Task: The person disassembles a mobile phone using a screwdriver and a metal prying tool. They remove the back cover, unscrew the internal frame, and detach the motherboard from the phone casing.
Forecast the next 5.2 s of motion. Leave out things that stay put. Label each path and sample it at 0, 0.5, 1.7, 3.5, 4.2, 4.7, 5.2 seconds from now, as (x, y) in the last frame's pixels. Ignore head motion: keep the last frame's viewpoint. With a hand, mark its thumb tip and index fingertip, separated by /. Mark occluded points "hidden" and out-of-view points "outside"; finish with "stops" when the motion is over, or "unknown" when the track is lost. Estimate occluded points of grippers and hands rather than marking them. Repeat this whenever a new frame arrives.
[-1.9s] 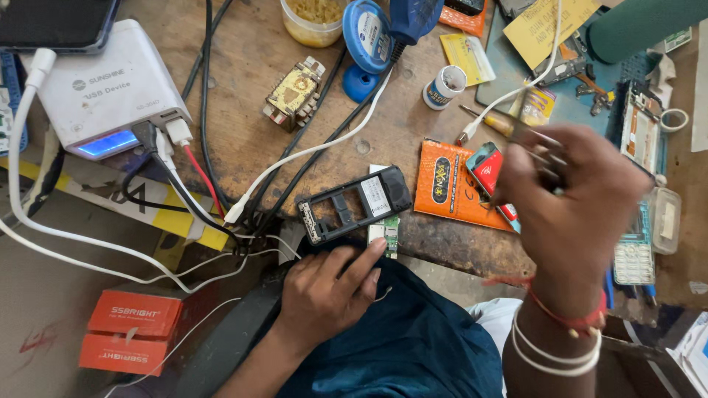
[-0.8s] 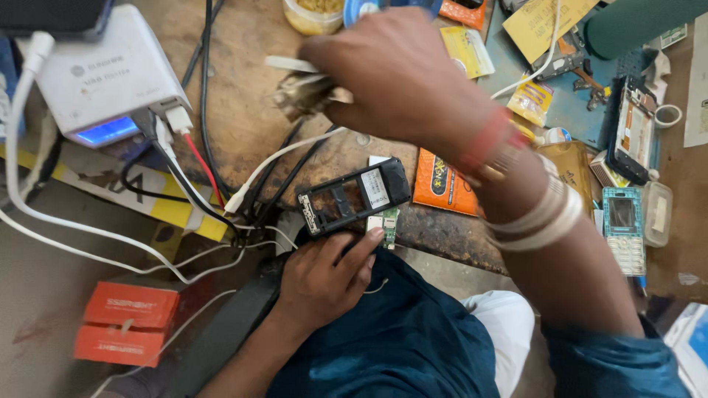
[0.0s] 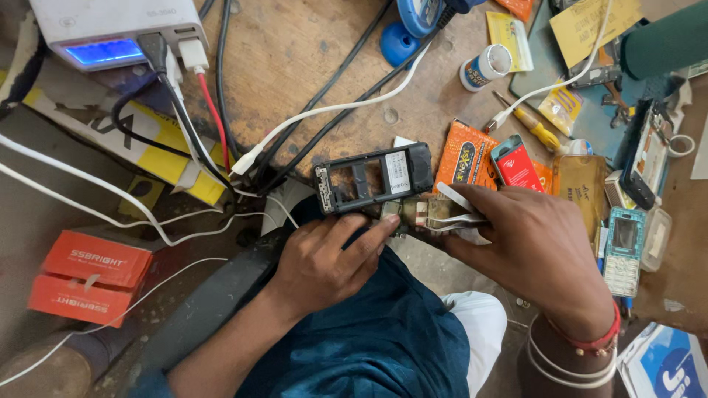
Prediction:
metal tweezers: (459, 210) hidden outside (594, 251) (466, 278) (460, 277) (448, 276)
brass-coloured finned metal block: (429, 214) (450, 215) stops
left hand: (377, 250)/(394, 218) (379, 251)/(384, 225) (382, 254)/(391, 235) (376, 242)/(382, 223) stops
right hand: (442, 242)/(455, 186) (703, 119)/(667, 120) outside (700, 304)/(678, 277) (478, 287)/(479, 276) (464, 285)/(468, 274) (453, 285)/(464, 276)

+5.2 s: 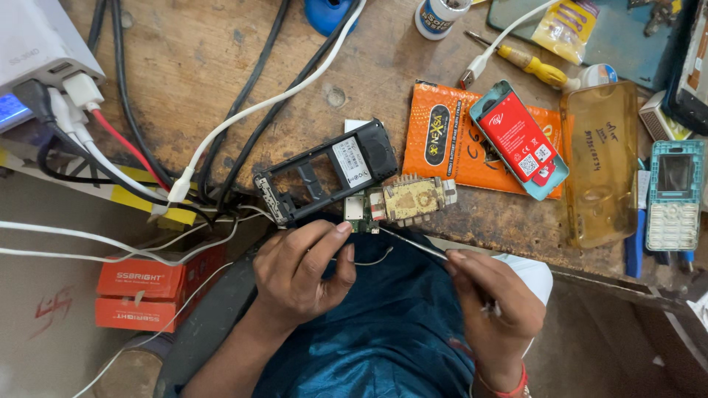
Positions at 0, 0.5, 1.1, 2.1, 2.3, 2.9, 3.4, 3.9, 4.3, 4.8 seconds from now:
metal tweezers: (442, 256) (444, 260) (473, 269) hidden hidden (495, 252) (442, 269) (422, 269) (398, 279) (402, 279)
left hand: (351, 243)/(345, 225) (349, 244)/(344, 226) (350, 244)/(346, 225) (346, 253)/(343, 234) (343, 253)/(339, 232) (336, 251)/(335, 230) (343, 245)/(340, 225) stops
right hand: (452, 265)/(459, 254) (447, 271)/(456, 262) (493, 267)/(507, 270) unknown

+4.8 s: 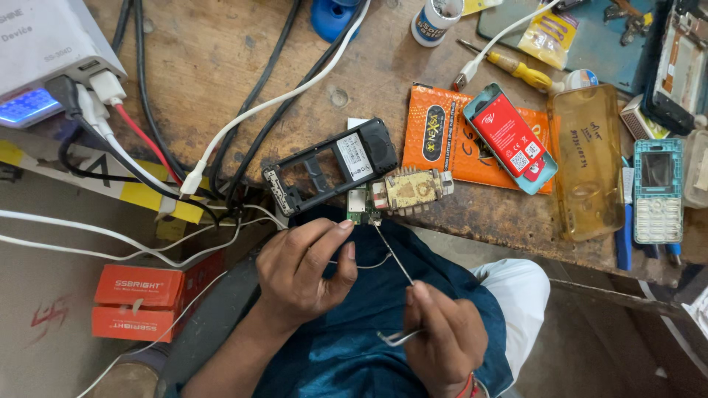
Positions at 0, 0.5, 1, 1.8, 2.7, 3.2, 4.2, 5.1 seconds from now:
metal tweezers: (407, 276) (441, 271) (525, 229) hidden (510, 326) hidden hidden (496, 321)
left hand: (351, 242)/(346, 223) (352, 241)/(349, 223) (332, 263)/(327, 259) (268, 301)/(253, 308) outside outside outside unknown
right hand: (414, 289)/(416, 282) (461, 288)/(467, 281) (507, 196)/(532, 190) outside (474, 307)/(484, 297) (447, 292)/(450, 291) (458, 293)/(462, 293) (468, 306)/(471, 302)

